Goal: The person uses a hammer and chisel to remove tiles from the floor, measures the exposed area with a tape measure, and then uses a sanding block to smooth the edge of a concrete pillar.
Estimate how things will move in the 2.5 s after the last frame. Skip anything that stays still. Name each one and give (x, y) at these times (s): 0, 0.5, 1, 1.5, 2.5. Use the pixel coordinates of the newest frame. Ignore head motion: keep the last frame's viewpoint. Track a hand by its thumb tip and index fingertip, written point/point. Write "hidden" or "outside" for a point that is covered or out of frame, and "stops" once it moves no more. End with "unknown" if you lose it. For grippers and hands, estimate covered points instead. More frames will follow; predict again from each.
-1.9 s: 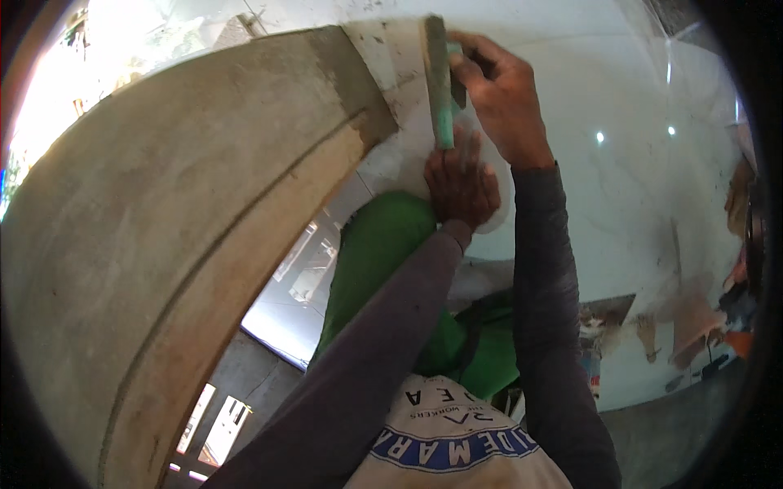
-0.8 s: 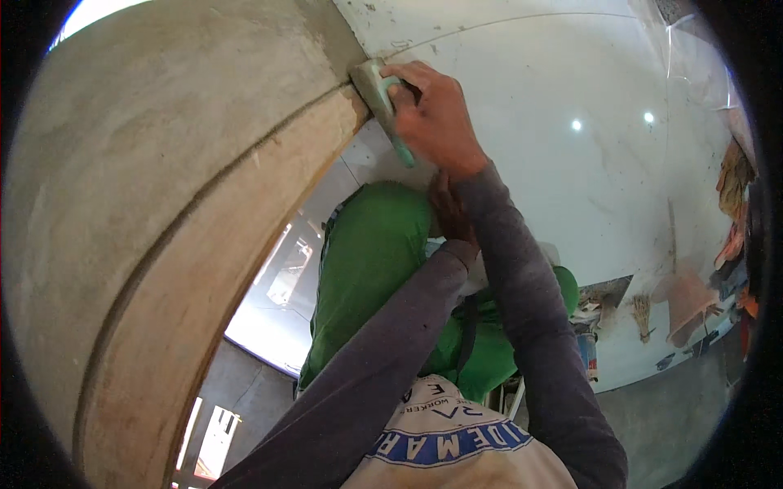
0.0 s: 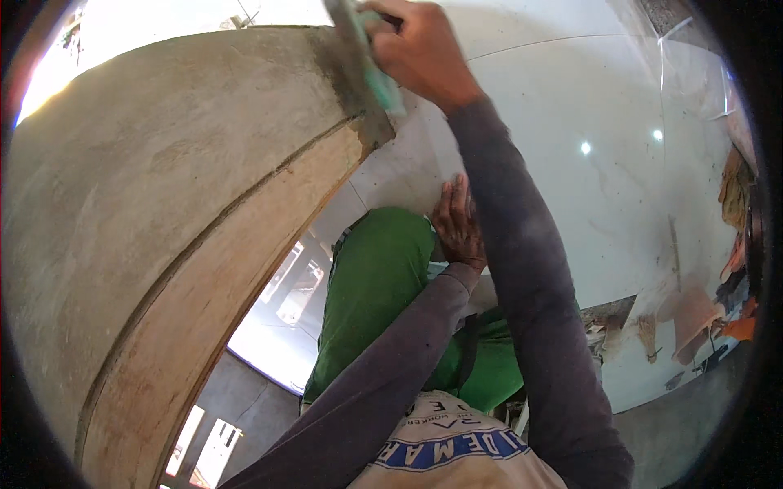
green sponge float: (363, 55) (340, 36) (354, 51) (367, 60) (438, 149)
left hand: (492, 208)/(459, 179) (488, 209)/(462, 182) (497, 213)/(464, 184) (502, 214)/(476, 186) (490, 264)/(490, 234)
right hand: (379, 34)/(389, 33) (367, 20)/(364, 17) (367, 29)/(358, 17) (385, 42)/(376, 28) (455, 126)/(444, 110)

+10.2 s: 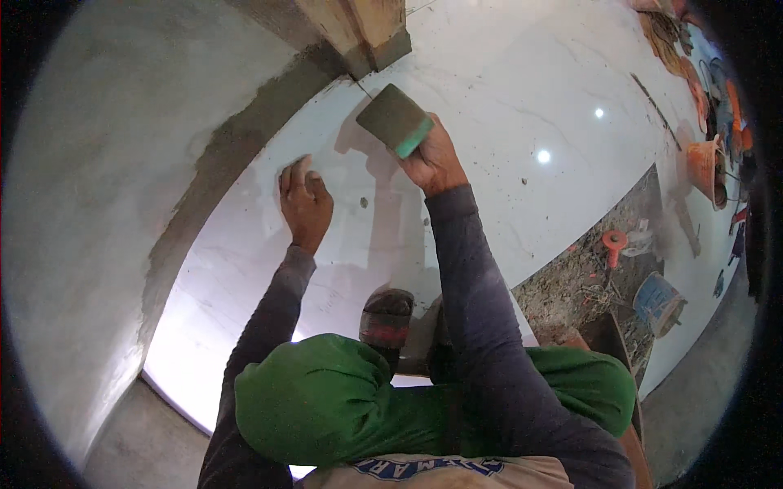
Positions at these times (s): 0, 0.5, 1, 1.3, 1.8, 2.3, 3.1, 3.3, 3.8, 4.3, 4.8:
green sponge float: (394, 120) (376, 104) (376, 116) (374, 107) (396, 95) (400, 180) (362, 169) (350, 147) (359, 110) (363, 116) (361, 118)
left hand: (315, 172)/(314, 159) (320, 177)/(309, 161) (318, 178)/(307, 163) (319, 177)/(307, 164) (338, 167)/(327, 150) (361, 173)/(369, 161) (347, 169)/(362, 153) (336, 143)/(345, 127) (345, 105)/(354, 99) (350, 112)/(355, 102) (346, 116)/(348, 103)
right hand: (414, 105)/(402, 103) (393, 94)/(381, 92) (393, 102)/(382, 104) (383, 100)/(378, 98) (395, 105)/(396, 97) (425, 159)/(388, 158) (372, 156)/(375, 162) (439, 131)/(458, 115) (473, 138)/(494, 111) stops

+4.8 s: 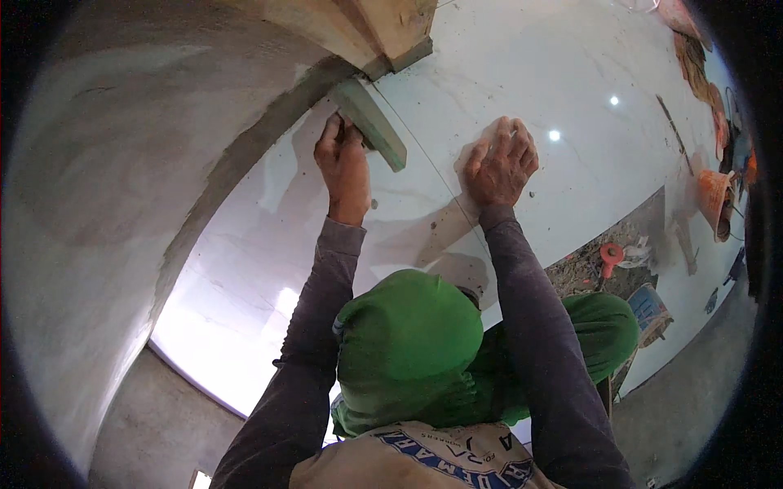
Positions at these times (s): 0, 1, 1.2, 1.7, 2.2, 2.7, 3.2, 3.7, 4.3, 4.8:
green sponge float: (369, 122) (375, 110) (363, 112) (375, 207) (302, 198) (312, 188) (329, 103) (322, 108) (287, 123) (314, 99)
left hand: (354, 121)/(356, 104) (355, 99)/(365, 101) (351, 112)/(359, 103) (358, 207)/(368, 197) (291, 219)/(294, 209) (310, 214)/(310, 199) (282, 225)/(272, 220) stops
right hand: (482, 145)/(506, 120) (481, 145)/(505, 118) (481, 146)/(504, 121) (486, 140)/(506, 115) (455, 141)/(465, 130) (328, 188)/(336, 178) (343, 103)/(351, 88) (341, 108)/(348, 94) (307, 119)/(321, 95) (332, 100)/(340, 90)

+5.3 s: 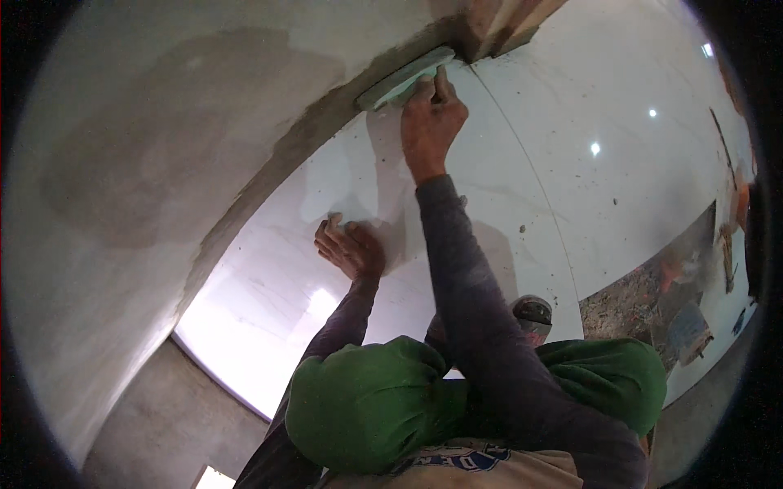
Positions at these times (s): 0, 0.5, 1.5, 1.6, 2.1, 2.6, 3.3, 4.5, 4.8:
green sponge float: (405, 77) (374, 121) (382, 157) (417, 176) (461, 198) (458, 121) (470, 109) (468, 92) (467, 90)
left hand: (351, 230)/(334, 220) (357, 228)/(337, 219) (294, 274)/(281, 275) (329, 247)/(324, 241) (428, 199)/(443, 177) (445, 113)/(450, 100) (452, 94)/(451, 93) (453, 79)/(454, 78) (452, 80)/(450, 70)
right hand: (420, 80)/(431, 69) (395, 127)/(399, 114) (403, 148)/(395, 135) (443, 165)/(422, 152) (485, 189)/(462, 183) (597, 130)/(602, 128) (599, 132)/(610, 126) stops

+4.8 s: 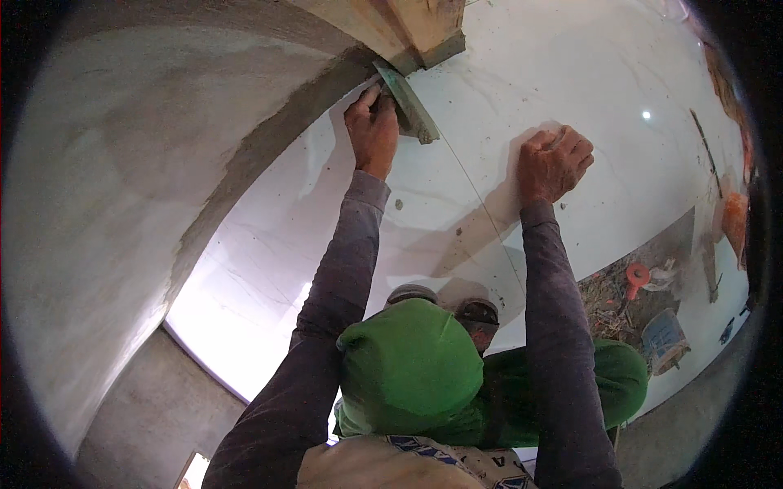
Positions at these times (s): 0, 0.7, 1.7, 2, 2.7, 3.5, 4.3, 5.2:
green sponge float: (406, 101) (407, 106) (404, 104) (392, 109) (406, 108) (494, 329) (408, 449) hidden
left hand: (389, 93)/(392, 82) (392, 92)/(398, 85) (384, 93)/(391, 80) (369, 95)/(380, 81) (386, 92)/(394, 84) (439, 342)/(425, 271) (372, 446)/(389, 426) unknown
right hand: (549, 137)/(564, 129) (550, 137)/(565, 130) (549, 138)/(565, 130) (547, 138)/(565, 132) (546, 138)/(563, 131) (539, 133)/(557, 130) outside/(401, 474) unknown

